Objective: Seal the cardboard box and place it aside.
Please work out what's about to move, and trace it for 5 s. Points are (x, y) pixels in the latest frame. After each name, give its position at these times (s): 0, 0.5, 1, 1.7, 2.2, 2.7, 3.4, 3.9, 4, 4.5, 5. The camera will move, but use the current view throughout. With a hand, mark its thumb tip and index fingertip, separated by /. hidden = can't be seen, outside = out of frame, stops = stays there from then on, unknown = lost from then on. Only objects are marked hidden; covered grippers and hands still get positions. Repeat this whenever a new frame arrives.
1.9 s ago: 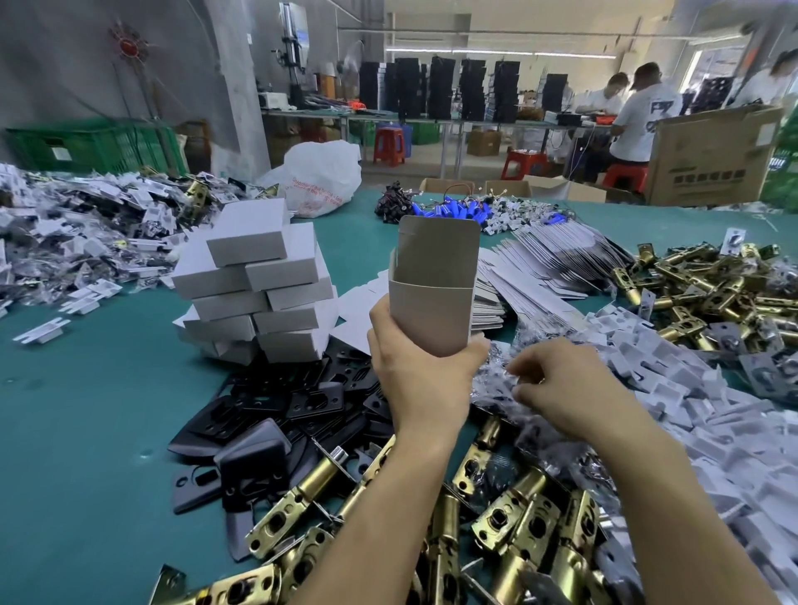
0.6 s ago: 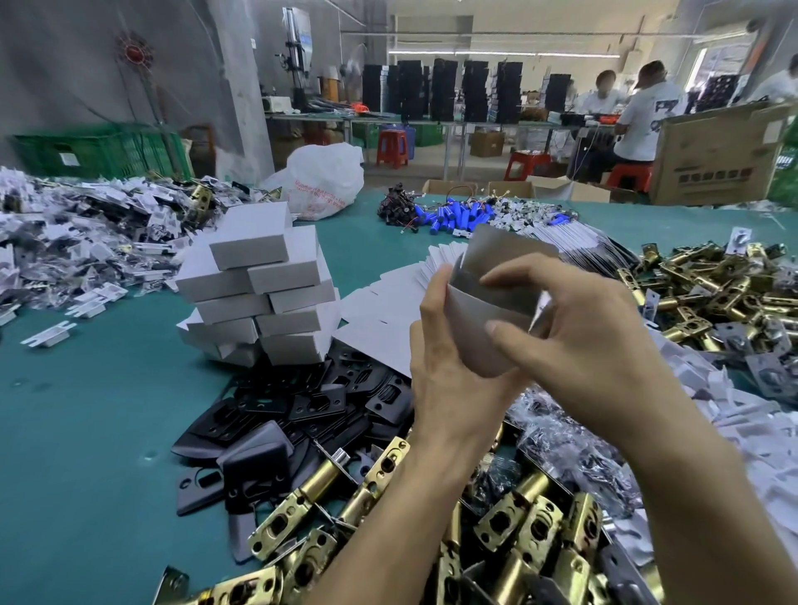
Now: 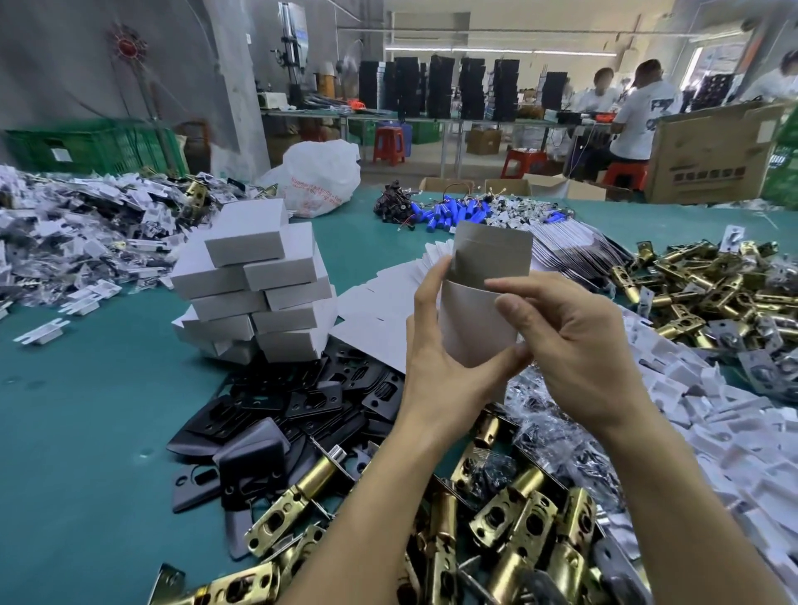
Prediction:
white cardboard box: (483, 318) (509, 343) (507, 368) (513, 381) (513, 387) (498, 392) (497, 404) (494, 391) (499, 365) (485, 307) (445, 268)
left hand: (538, 348)/(454, 255) (520, 354)/(496, 272) (511, 343)/(500, 298) (513, 350)/(499, 299) (506, 334)/(493, 309) (476, 314)/(486, 316) (502, 368)/(503, 337) (492, 339)/(482, 316) (493, 332)/(472, 301) (490, 319)/(476, 334) (430, 296)/(438, 304)
right hand: (499, 298)/(489, 279) (539, 301)/(527, 277) (533, 323)/(531, 294) (525, 325)/(516, 312) (522, 326)/(527, 324) (502, 330)/(505, 328) (518, 366)/(509, 343) (517, 355)/(505, 327) (534, 330)/(526, 304) (490, 321)/(525, 243) (461, 333)/(470, 273)

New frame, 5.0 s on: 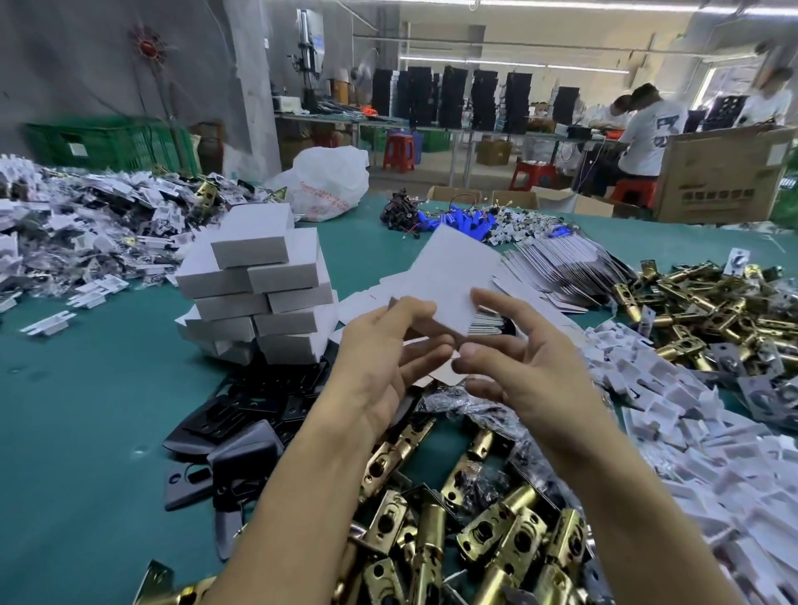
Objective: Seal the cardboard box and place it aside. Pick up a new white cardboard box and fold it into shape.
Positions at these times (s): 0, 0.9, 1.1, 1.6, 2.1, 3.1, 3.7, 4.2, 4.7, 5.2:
white cardboard box: (446, 282) (292, 231) stops
white cardboard box: hidden (400, 335) (400, 335) (412, 345) (424, 350) (455, 363) (463, 313) (463, 338) (490, 385) (492, 382)
left hand: (431, 308)/(438, 316) (301, 233)/(306, 253) (315, 250)/(301, 263) (433, 393)/(419, 350) (432, 326)/(428, 341) (494, 410)/(470, 311) (512, 345)/(438, 252) (517, 355)/(451, 287) (487, 345)/(485, 327) (483, 337)/(462, 308)
right hand: (460, 346)/(471, 288) (434, 382)/(422, 356) (435, 389)/(422, 362) (445, 396)/(433, 380) (502, 321)/(494, 345) (500, 375)/(498, 348) (480, 346)/(516, 320) (472, 342)/(478, 295) (517, 349)/(506, 328) (525, 341)/(519, 321)

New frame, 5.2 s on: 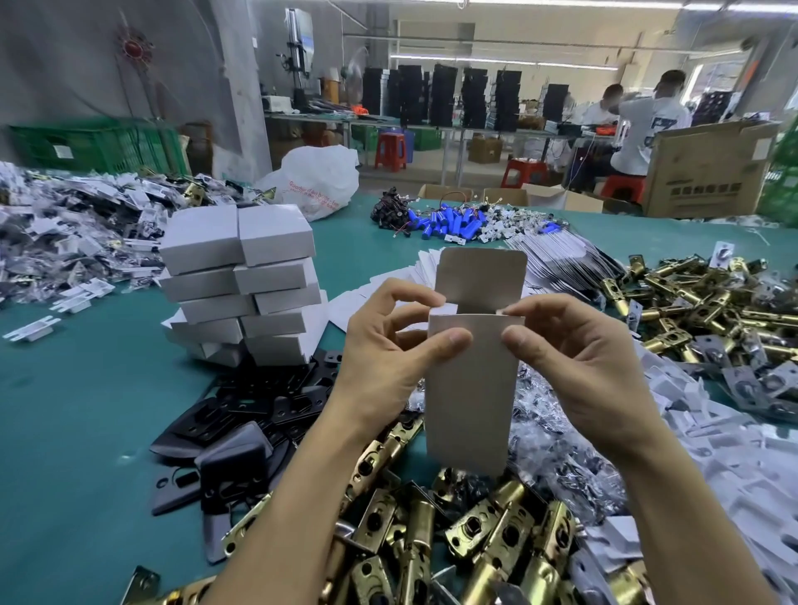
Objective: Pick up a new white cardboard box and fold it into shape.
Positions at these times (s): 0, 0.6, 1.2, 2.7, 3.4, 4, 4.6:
white cardboard box: (471, 378) (480, 392) (479, 393) (458, 399) (477, 342) (474, 337) (466, 340)
left hand: (468, 333)/(445, 304) (484, 348)/(462, 314) (483, 342)/(468, 290) (483, 341)/(457, 291) (495, 390)/(468, 277) (489, 383)/(458, 265) (480, 379)/(456, 266)
right hand: (508, 337)/(503, 317) (519, 305)/(496, 296) (499, 319)/(497, 307) (487, 364)/(482, 308) (515, 300)/(520, 311) (494, 313)/(495, 309) (474, 338)/(474, 306)

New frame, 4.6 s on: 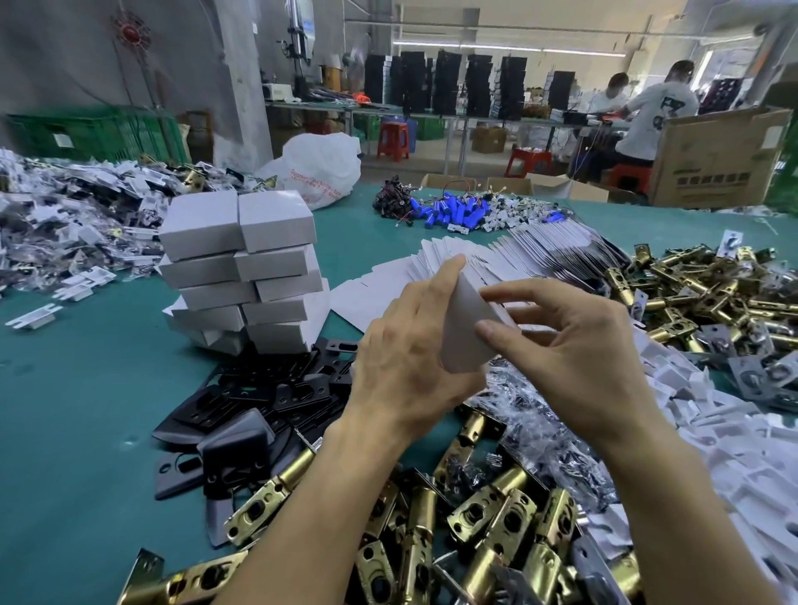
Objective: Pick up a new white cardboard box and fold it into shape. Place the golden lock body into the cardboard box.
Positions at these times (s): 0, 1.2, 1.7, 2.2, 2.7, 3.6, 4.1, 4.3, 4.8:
white cardboard box: (469, 327) (435, 293) (341, 273) (368, 291) (383, 302) (462, 367) (464, 374) (453, 362) (443, 320)
golden lock body: (419, 539) (419, 539) (419, 539) (421, 422) (428, 459) (631, 236) (522, 270) (498, 286) hidden
left hand: (483, 367)/(460, 252) (433, 253)/(460, 296) (373, 259)/(341, 268) (402, 271)/(364, 260) (426, 300)/(381, 251) (473, 384)/(502, 372) (463, 378)/(512, 378) (453, 366)/(513, 356) (450, 345)/(488, 309)
right hand: (478, 324)/(477, 292) (449, 351)/(461, 294) (382, 502)/(410, 452) (446, 395)/(461, 406) (430, 462)/(410, 426) (662, 215)/(702, 158) (521, 266)/(549, 206) (499, 280)/(488, 275) (518, 361)/(508, 371)

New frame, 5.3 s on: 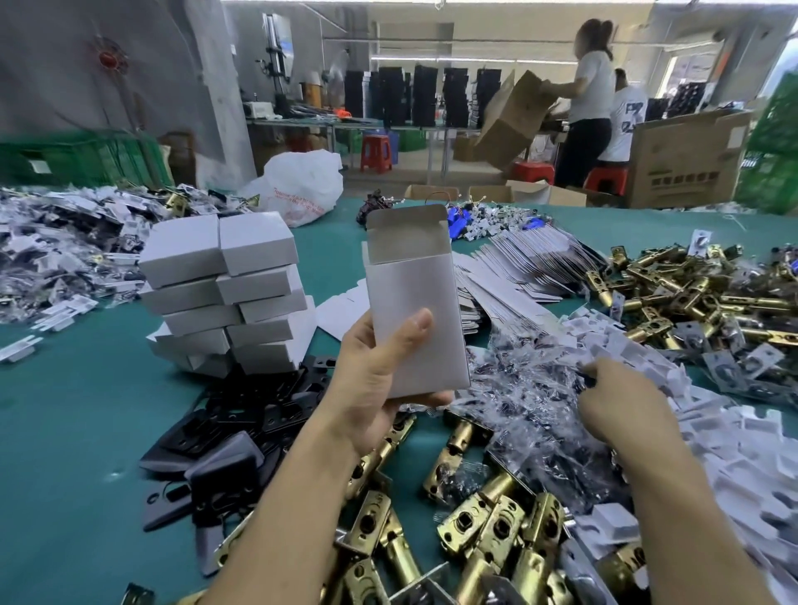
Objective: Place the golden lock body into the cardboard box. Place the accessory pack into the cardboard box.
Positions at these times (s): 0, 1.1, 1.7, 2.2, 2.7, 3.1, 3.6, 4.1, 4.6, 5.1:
white cardboard box: (416, 318) (437, 337) (434, 337) (446, 329) (436, 324) (431, 321) (427, 325) (432, 323) (409, 326) (379, 285)
small white plastic insert: hidden (493, 305) (505, 280) (493, 264) (488, 256) (466, 258) hidden hidden hidden hidden
left hand: (438, 320)/(432, 302) (468, 369)/(465, 337) (468, 372)/(449, 346) (478, 376)/(468, 350) (472, 372)/(457, 345) (467, 365)/(443, 344) (450, 370)/(433, 351) (452, 377)/(442, 354) (445, 347)/(417, 326) (415, 299)/(390, 280)
right hand: (603, 409)/(584, 384) (490, 299)/(470, 274) (496, 290)/(513, 238) (493, 246)/(504, 233) (493, 242)/(515, 258) (476, 234)/(480, 245) (456, 277)/(455, 292) (428, 348)/(455, 286) (464, 336)/(441, 342) (345, 388)/(336, 400)

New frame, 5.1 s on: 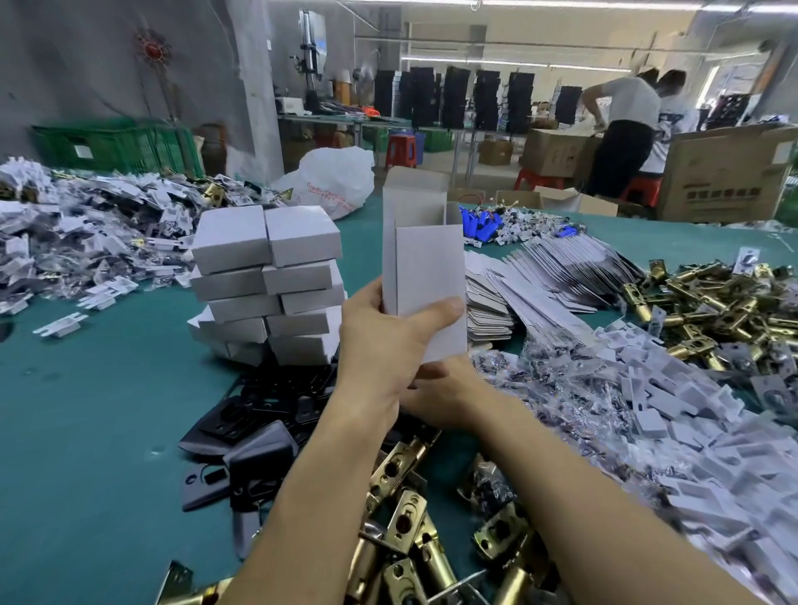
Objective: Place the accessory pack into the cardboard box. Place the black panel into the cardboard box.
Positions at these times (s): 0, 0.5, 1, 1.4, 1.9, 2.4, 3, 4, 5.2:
white cardboard box: (426, 284) (406, 282) (392, 281) (433, 284) (478, 344) (485, 341) (493, 343) (445, 319) (487, 365)
black metal panel: hidden hidden (394, 389) (536, 351) (574, 292) (545, 299) (506, 321) hidden hidden
left hand: (462, 301)/(440, 280) (443, 295)/(415, 275) (430, 294)/(403, 276) (475, 313)/(447, 283) (503, 384)/(501, 341) (507, 392)/(496, 356) (511, 388)/(507, 355) (494, 350)/(466, 327) (507, 404)/(498, 370)
right hand: (383, 385)/(371, 397) (385, 405)/(396, 396) (390, 406)/(365, 374) (522, 362)/(532, 352) (592, 279)/(598, 259) (565, 297)/(574, 262) (528, 304)/(526, 292) (512, 407)/(519, 393) (506, 313)/(507, 331)

